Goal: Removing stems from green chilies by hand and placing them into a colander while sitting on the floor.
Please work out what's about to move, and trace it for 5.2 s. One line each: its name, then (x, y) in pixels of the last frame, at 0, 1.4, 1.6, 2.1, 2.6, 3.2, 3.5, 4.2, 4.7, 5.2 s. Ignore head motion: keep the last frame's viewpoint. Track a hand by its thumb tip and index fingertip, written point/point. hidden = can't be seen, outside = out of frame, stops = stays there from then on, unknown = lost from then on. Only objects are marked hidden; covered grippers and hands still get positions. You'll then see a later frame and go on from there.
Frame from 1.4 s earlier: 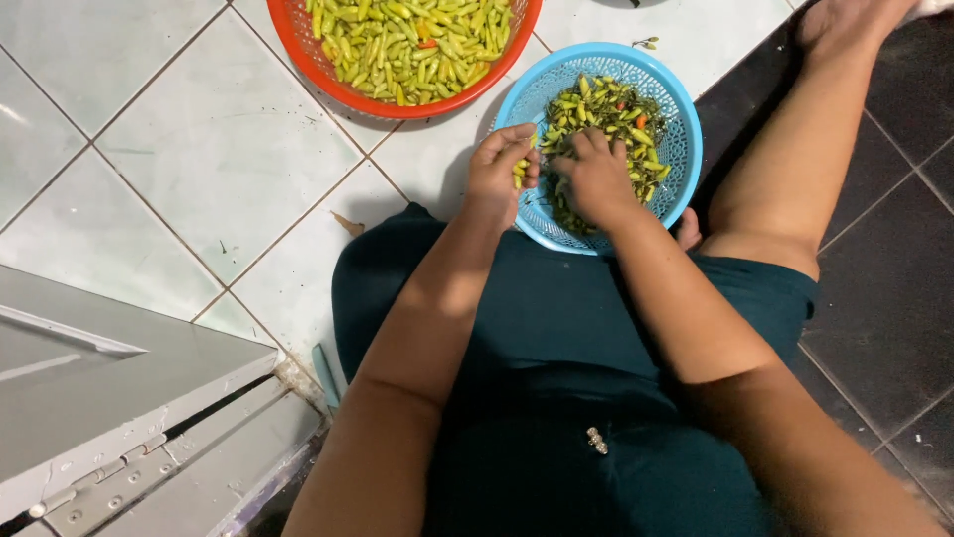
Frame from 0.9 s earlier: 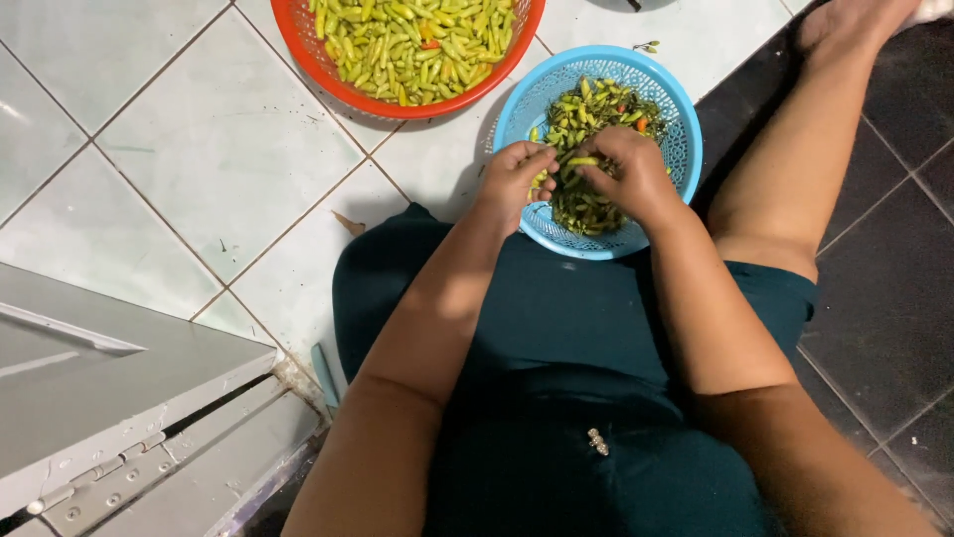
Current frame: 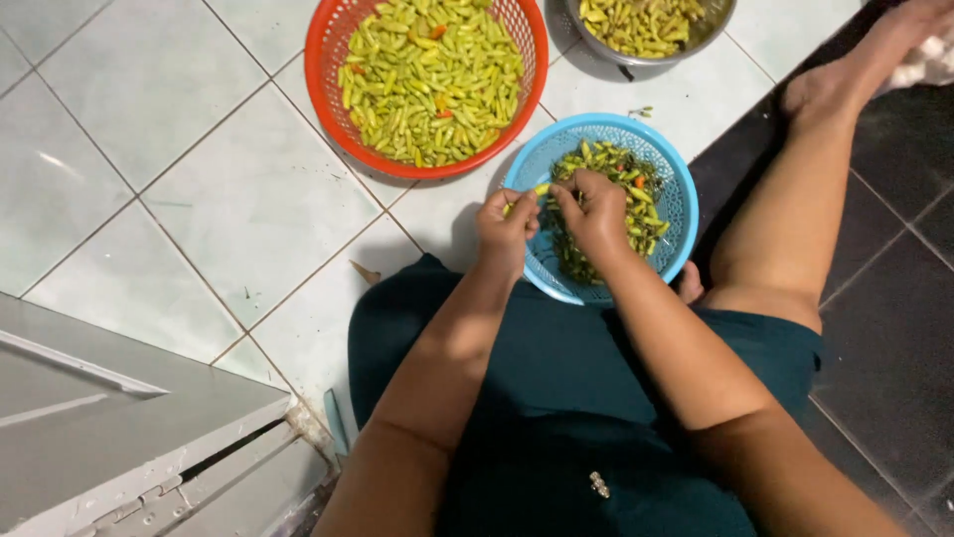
handful of green chilies: (511, 209) (536, 214) (532, 212) (533, 227) (538, 231) (539, 232) (539, 231) (544, 234) (536, 225) (529, 216)
green chili: hidden hidden hidden hidden hidden hidden (593, 213) (566, 216) (553, 207) hidden
left hand: (529, 193)/(528, 204) (566, 212)/(559, 216) (559, 210)/(552, 212) (544, 195)/(550, 193) (550, 198)/(551, 204) (550, 199)/(551, 205) (551, 200)/(553, 205) (560, 206)/(559, 210) (551, 200)/(549, 203) (535, 183)/(545, 177)
right hand: (560, 186)/(570, 199) (573, 213)/(582, 220) (573, 201)/(585, 212) (597, 223)/(602, 211) (586, 232)/(590, 218) (586, 235)/(590, 220) (601, 225)/(605, 209) (576, 210)/(585, 211) (563, 199)/(577, 209) (552, 228)/(553, 223)

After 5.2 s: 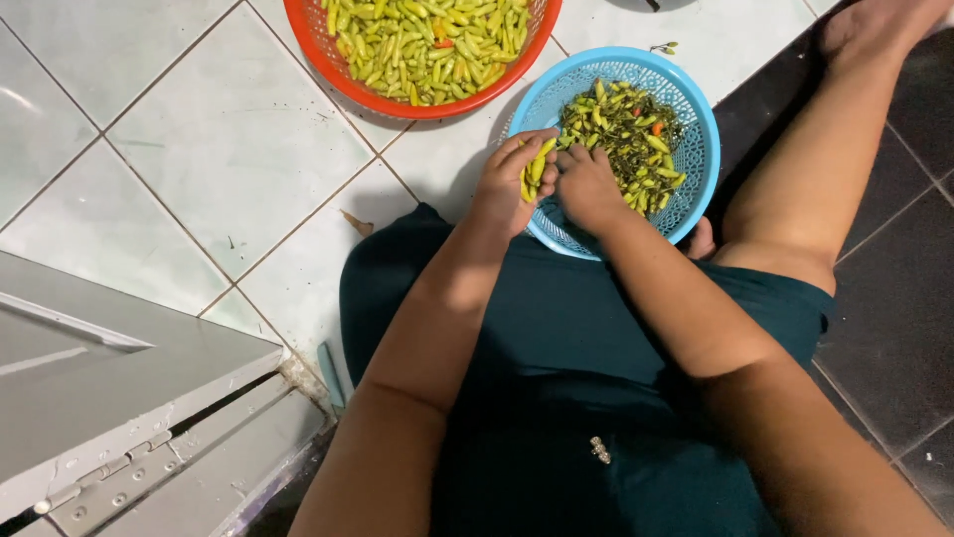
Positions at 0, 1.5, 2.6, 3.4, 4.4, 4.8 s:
green chili: hidden hidden (576, 160) (557, 152) (563, 166) (564, 175)
left hand: (540, 136)/(552, 130) (551, 146)/(555, 155) (570, 164)/(570, 159) (548, 152)/(546, 147) (559, 154)/(557, 156) (562, 159)/(565, 161)
right hand: (558, 187)/(559, 181) (609, 178)/(620, 164) (591, 159)/(597, 164) (576, 176)/(583, 177) (582, 190)/(572, 181) (592, 166)/(595, 154)

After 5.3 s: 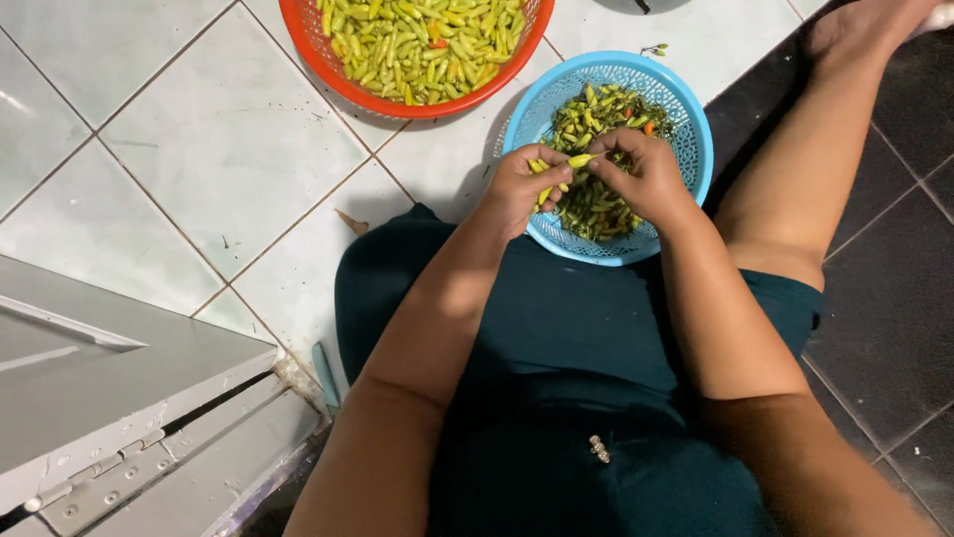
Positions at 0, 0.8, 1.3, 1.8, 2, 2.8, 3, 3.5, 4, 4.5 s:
handful of green chilies: (544, 182) (541, 170) (543, 174) (466, 114) hidden hidden hidden hidden hidden hidden
green chili: hidden hidden hidden hidden (466, 142) (434, 136) stops
left hand: (569, 166)/(566, 163) (568, 172)/(566, 165) (567, 173)/(563, 163) (496, 102)/(479, 89) (444, 68)/(415, 52) (491, 153)/(490, 156) (484, 163)/(486, 164) (491, 159)/(495, 159) (501, 159)/(496, 157) (481, 187)/(476, 177)
right hand: (593, 164)/(595, 154) (593, 165)/(595, 160) (584, 161)/(594, 167) (589, 188)/(586, 175) (595, 177)/(590, 167) (572, 175)/(584, 164) (581, 168)/(594, 161) (637, 136)/(636, 139) (645, 136)/(640, 135) (640, 139)/(637, 143)

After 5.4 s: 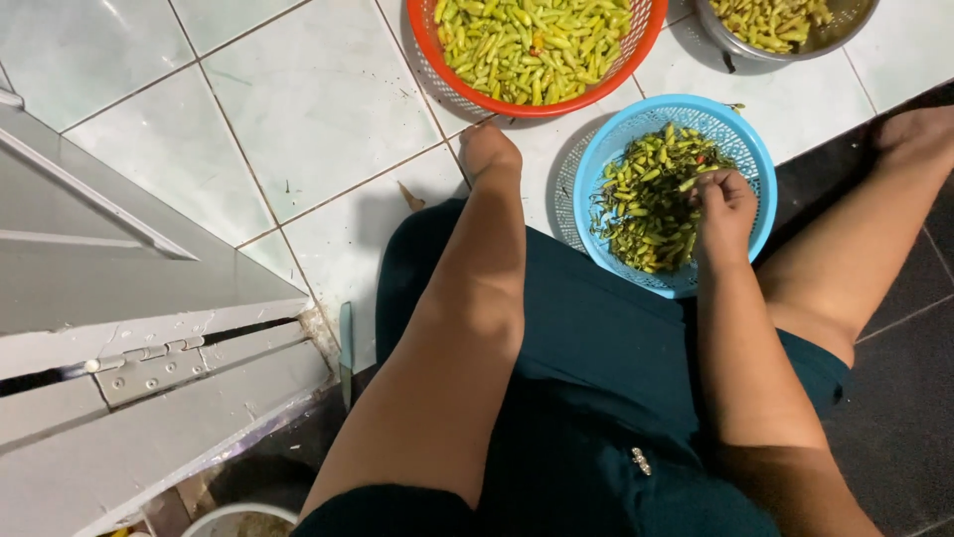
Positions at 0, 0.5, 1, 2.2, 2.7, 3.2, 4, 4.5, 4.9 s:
green chili: (689, 183) (685, 183) (658, 199) (637, 191) (618, 176) hidden hidden hidden hidden
left hand: (498, 138)/(490, 134) (542, 87)/(533, 54) (646, 200)/(658, 184) (639, 191)/(646, 181) (614, 176)/(627, 171) (618, 214)/(616, 193) (618, 172)/(624, 181) (622, 183)/(619, 189) (634, 211)/(633, 201)
right hand: (707, 178)/(705, 188) (700, 182)/(701, 180) (666, 188)/(673, 192) (653, 199)/(659, 200) (653, 207)/(656, 203) (648, 212)/(654, 212) (627, 230)/(634, 226) (643, 226)/(642, 217) (653, 207)/(655, 202)

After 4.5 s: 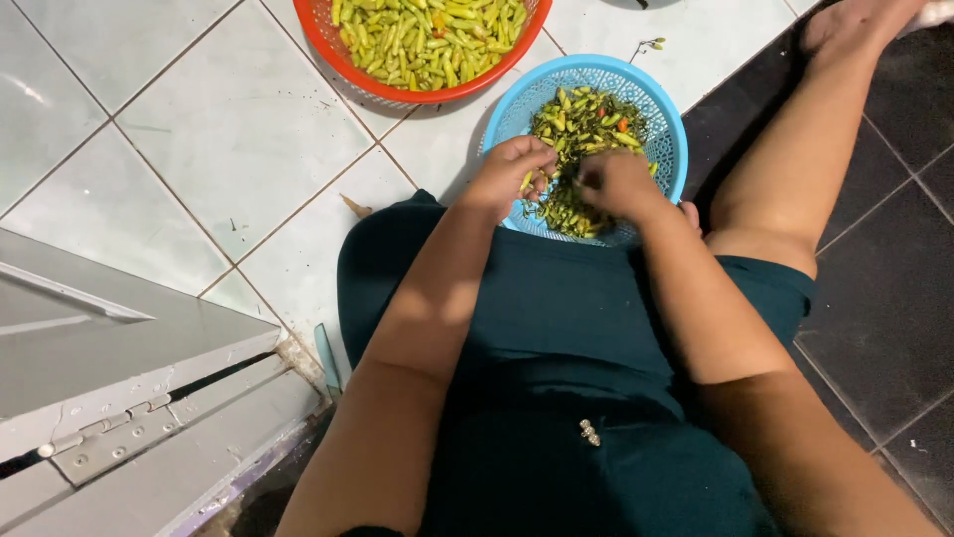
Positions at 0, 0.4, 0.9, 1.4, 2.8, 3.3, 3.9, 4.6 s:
small bunch of green chilies: (528, 179) (546, 166) (545, 163) (543, 182) (527, 166) (530, 165) (539, 174) (544, 180)
left hand: (552, 150)/(552, 156) (572, 175)/(571, 165) (563, 165)/(563, 166) (549, 166)/(557, 158) (533, 154)/(541, 133) (533, 143)/(541, 137) (556, 145)/(555, 144) (570, 158)/(568, 154)
right hand: (588, 187)/(586, 178) (586, 167)/(587, 161) (585, 154)/(595, 160) (604, 181)/(606, 174) (570, 102)/(575, 92) (619, 96)/(616, 90) (629, 110)/(627, 114) (605, 147)/(610, 130)

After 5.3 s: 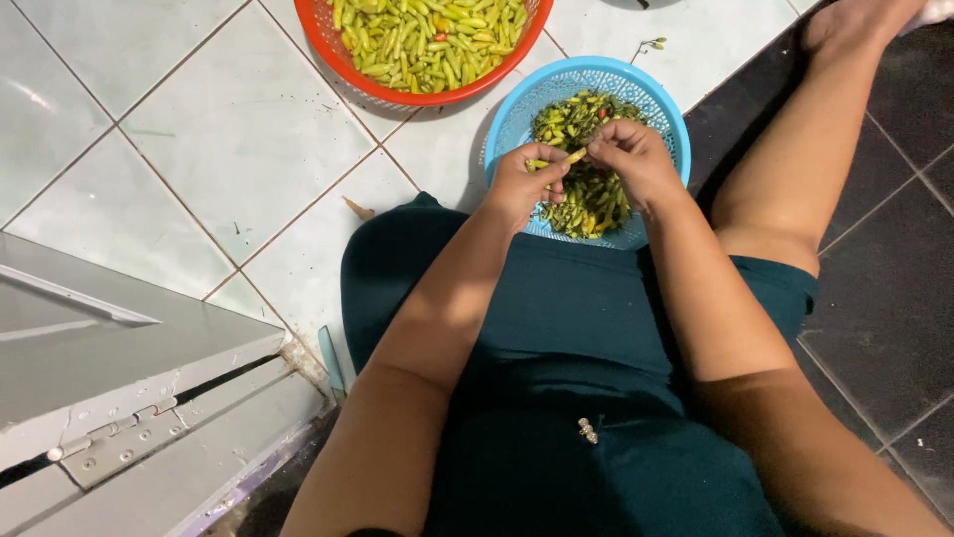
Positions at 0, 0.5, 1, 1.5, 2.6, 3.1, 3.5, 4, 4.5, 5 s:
small bunch of green chilies: (537, 167) (531, 164) (535, 167) (512, 158) (501, 160) (523, 166) (518, 165) (511, 158) stops
left hand: (567, 162)/(564, 159) (559, 152)/(561, 147) (565, 156)/(562, 157) (536, 142)/(532, 147) (503, 121)/(510, 124) (547, 149)/(545, 150) (535, 145)/(532, 151) (512, 136)/(518, 131) (518, 132)/(522, 132) (520, 128)/(525, 129)
right hand: (587, 145)/(592, 145) (597, 137)/(606, 140) (589, 140)/(596, 143) (573, 161)/(579, 155) (535, 149)/(539, 147) (552, 140)/(561, 150) (548, 130)/(565, 146) (551, 160)/(555, 153) (542, 160)/(543, 151) (548, 159)/(546, 144)

